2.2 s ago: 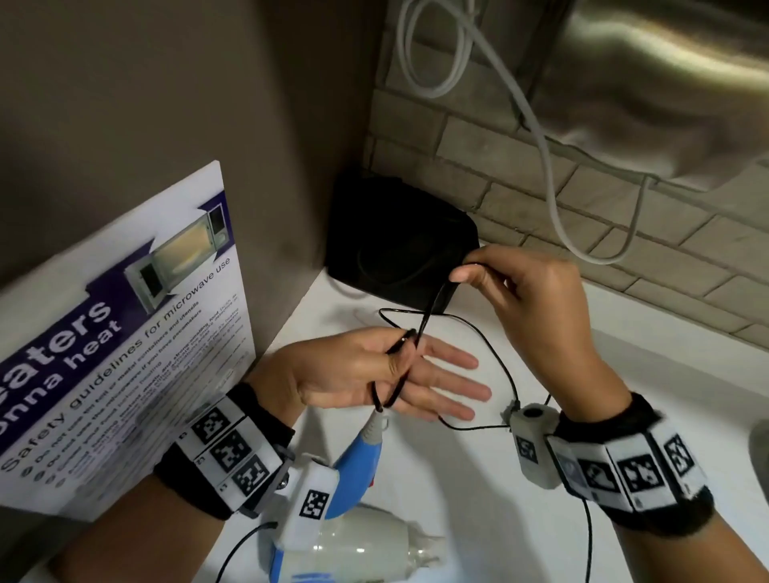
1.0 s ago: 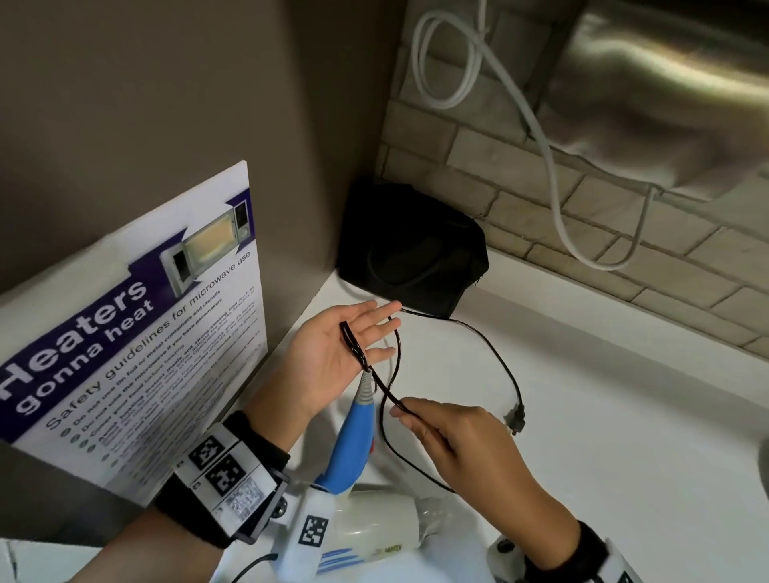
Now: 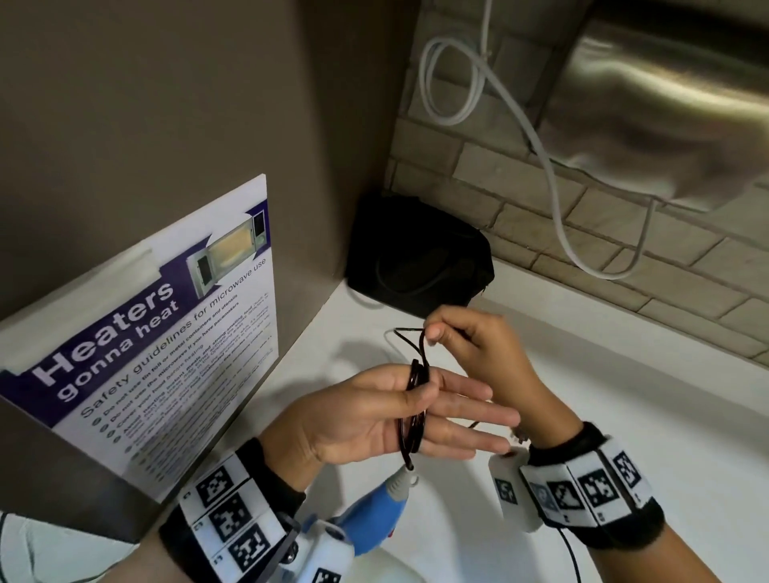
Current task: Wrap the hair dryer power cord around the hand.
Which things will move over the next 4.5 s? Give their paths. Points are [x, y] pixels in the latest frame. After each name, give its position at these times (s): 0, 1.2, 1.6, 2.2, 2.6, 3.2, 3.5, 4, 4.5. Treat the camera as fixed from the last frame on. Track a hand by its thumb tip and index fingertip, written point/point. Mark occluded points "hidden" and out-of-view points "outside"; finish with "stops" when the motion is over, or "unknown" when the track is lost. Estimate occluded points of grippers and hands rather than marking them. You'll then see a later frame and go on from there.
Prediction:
blue and white hair dryer: [364, 527] [354, 492] [352, 504] [343, 499] [340, 485] [351, 484] [352, 502] [344, 509] [334, 498]
black hair dryer power cord: [415, 403] [378, 363] [390, 376] [375, 379] [356, 356] [372, 354] [390, 379] [385, 392] [366, 369]
left hand: [440, 391]/[486, 397] [404, 353]/[417, 320] [415, 355]/[450, 361] [395, 376]/[440, 346] [371, 345]/[384, 293] [397, 349]/[402, 310] [409, 368]/[437, 353] [409, 402]/[432, 392] [378, 329]/[423, 328]
right hand: [419, 319]/[427, 345] [432, 387]/[425, 387] [392, 310]/[391, 314] [410, 387]/[393, 377] [390, 421]/[372, 395] [428, 375]/[416, 374] [415, 313]/[408, 323] [389, 362]/[384, 387] [396, 399]/[385, 379]

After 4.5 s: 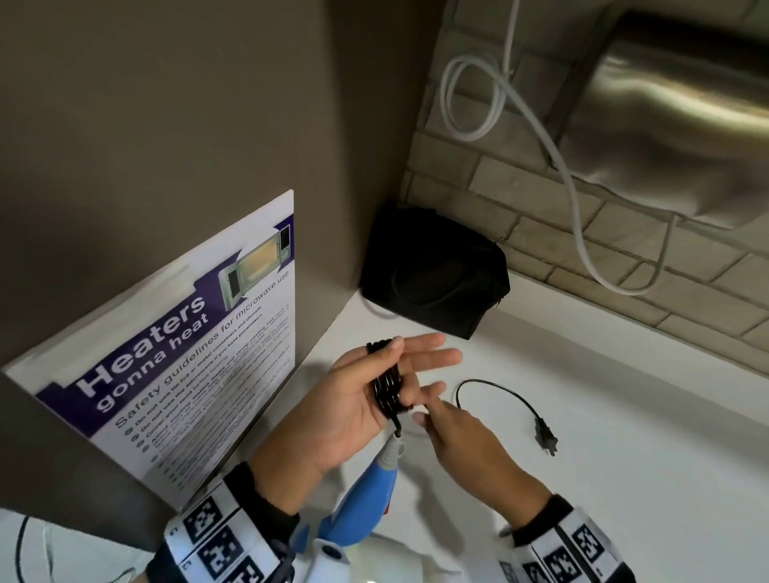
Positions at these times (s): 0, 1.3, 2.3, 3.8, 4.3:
blue and white hair dryer: [358, 514] [362, 526] [360, 521] [369, 529] [356, 527]
black hair dryer power cord: [386, 382] [397, 406] [391, 401] [428, 405] [407, 389]
left hand: [401, 344]/[446, 344] [414, 361]/[455, 379] [408, 348]/[442, 378] [418, 374]/[429, 398] [391, 351]/[400, 379]
right hand: [414, 413]/[402, 391] [439, 358]/[443, 364] [424, 371]/[400, 350] [439, 358]/[446, 402] [441, 371]/[427, 390]

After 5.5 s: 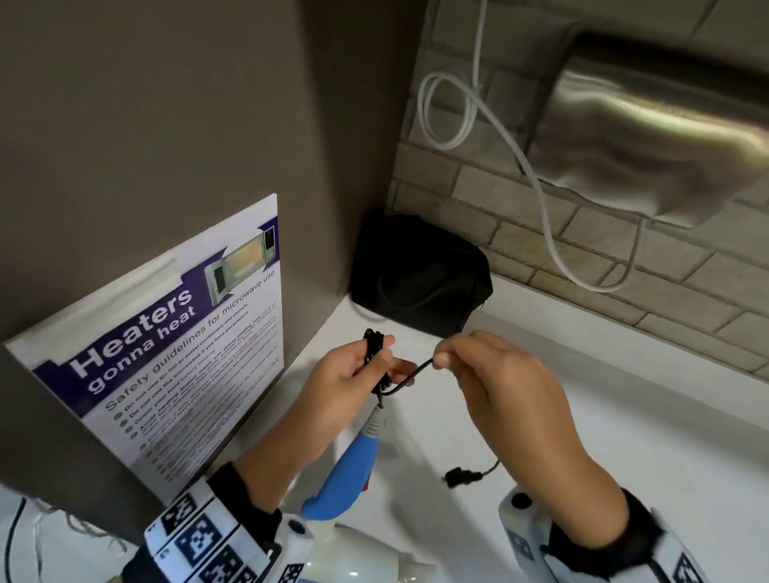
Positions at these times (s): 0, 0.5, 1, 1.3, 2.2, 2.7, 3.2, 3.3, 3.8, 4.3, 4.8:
blue and white hair dryer: [341, 487] [341, 503] [341, 498] [344, 498] [330, 472] [348, 508] [350, 499] [353, 496] [350, 486] [363, 499] [363, 522]
black hair dryer power cord: [377, 363] [403, 376] [395, 363] [401, 373] [347, 341] [417, 390] [406, 385] [409, 387] [418, 371] [422, 376] [438, 400]
left hand: [386, 347]/[400, 336] [407, 354]/[435, 358] [394, 344]/[418, 345] [390, 347]/[401, 364] [336, 316]/[372, 325] [408, 351]/[424, 391] [391, 352]/[401, 379] [393, 353]/[401, 383] [409, 346]/[427, 368] [401, 378]/[408, 389] [432, 389]/[430, 399]
right hand: [453, 360]/[439, 367] [420, 316]/[422, 330] [423, 338]/[400, 371] [409, 350]/[398, 338] [424, 429]/[405, 428] [428, 322]/[430, 337] [415, 365]/[410, 354] [416, 369]/[413, 356] [435, 338]/[426, 367] [436, 344]/[422, 375] [462, 360]/[444, 374]

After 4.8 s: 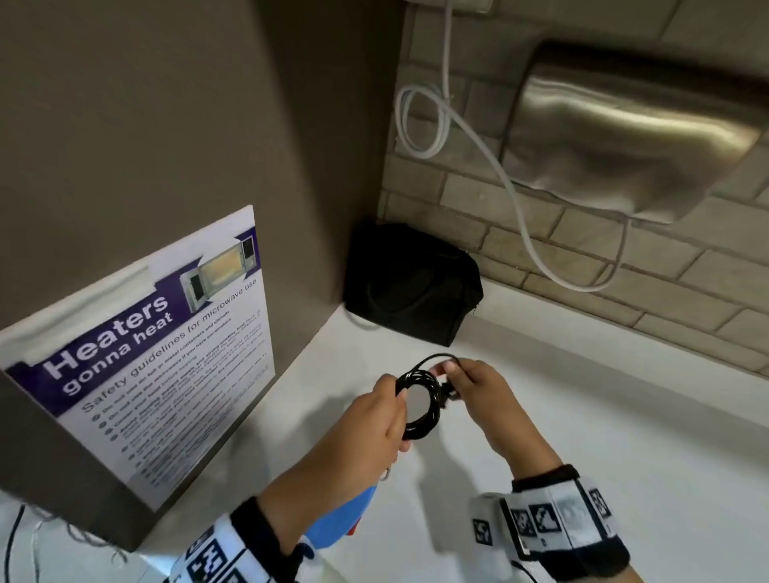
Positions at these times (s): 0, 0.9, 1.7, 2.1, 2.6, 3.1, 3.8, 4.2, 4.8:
blue and white hair dryer: [336, 523] [324, 509] [314, 495] [310, 490] [312, 494] [313, 493] stops
black hair dryer power cord: [418, 403] [401, 393] [381, 370] [386, 369] [385, 374] [382, 372] [372, 369] [392, 382] [376, 378]
left hand: [408, 390]/[406, 400] [387, 381]/[386, 403] [368, 382]/[369, 375] [372, 372]/[373, 381] [372, 378]/[382, 380] [375, 371]/[376, 385] [362, 354]/[371, 370] [385, 372]/[401, 386] [368, 368]/[368, 388]
right hand: [446, 363]/[428, 377] [410, 382]/[400, 382] [381, 383]/[374, 351] [392, 395]/[372, 365] [380, 392]/[370, 363] [402, 368]/[396, 358] [405, 373]/[397, 362] [403, 370]/[397, 370] [390, 386]/[390, 376]

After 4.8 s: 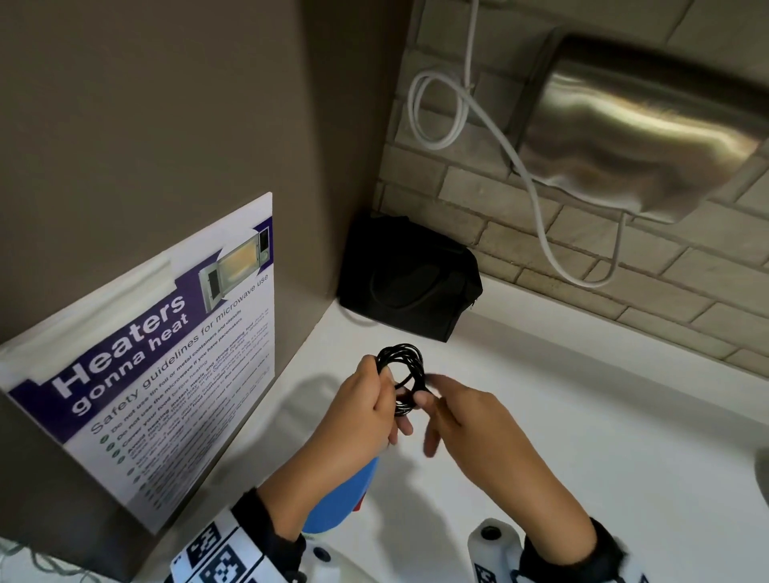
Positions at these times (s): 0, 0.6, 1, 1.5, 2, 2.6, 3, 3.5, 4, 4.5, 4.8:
blue and white hair dryer: [339, 500] [334, 503] [338, 504] [340, 505] [352, 511] [351, 512] [357, 506] [358, 510] [352, 514] [354, 507] [354, 506]
black hair dryer power cord: [401, 379] [401, 380] [404, 387] [418, 395] [421, 389] [417, 385] [419, 382] [431, 392] [417, 383] stops
left hand: [392, 368]/[394, 389] [389, 362]/[401, 385] [389, 364]/[395, 392] [407, 373]/[407, 401] [410, 372]/[415, 386] [403, 370]/[407, 365] [402, 364]/[420, 373] [412, 375]/[430, 375] [400, 377]/[418, 363] [402, 377]/[422, 371] [406, 382]/[422, 374]
right hand: [419, 387]/[412, 376] [426, 377]/[404, 382] [424, 376]/[403, 403] [471, 358]/[459, 361] [457, 350]/[440, 372] [457, 344]/[442, 367] [442, 351]/[421, 369] [430, 368]/[401, 387] [425, 375]/[419, 363] [434, 379]/[426, 363] [423, 396]/[418, 367]

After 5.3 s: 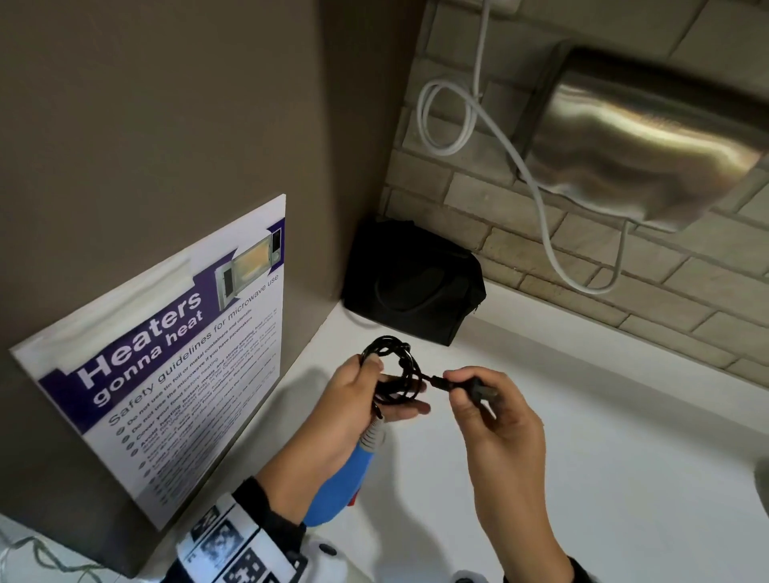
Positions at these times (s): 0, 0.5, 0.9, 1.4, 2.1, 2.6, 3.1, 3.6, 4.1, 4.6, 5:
black hair dryer power cord: [392, 369] [392, 371] [375, 367] [399, 374] [385, 363] [394, 372] [382, 368] [398, 377] [383, 367] [401, 381] [407, 399]
left hand: [378, 355]/[395, 365] [406, 350]/[410, 353] [391, 338]/[394, 342] [399, 345]/[420, 354] [381, 335]/[393, 349] [386, 347]/[411, 359] [368, 334]/[396, 339] [391, 340]/[414, 359] [366, 329]/[394, 342] [393, 342]/[422, 359] [397, 368]/[425, 380]
right hand: [450, 392]/[450, 383] [419, 419]/[404, 407] [415, 444]/[396, 437] [413, 390]/[408, 397] [396, 399]/[380, 382] [401, 405]/[389, 393] [400, 401]/[380, 407] [393, 395]/[388, 416] [412, 398]/[396, 426] [429, 378]/[421, 354] [427, 380]/[419, 388]

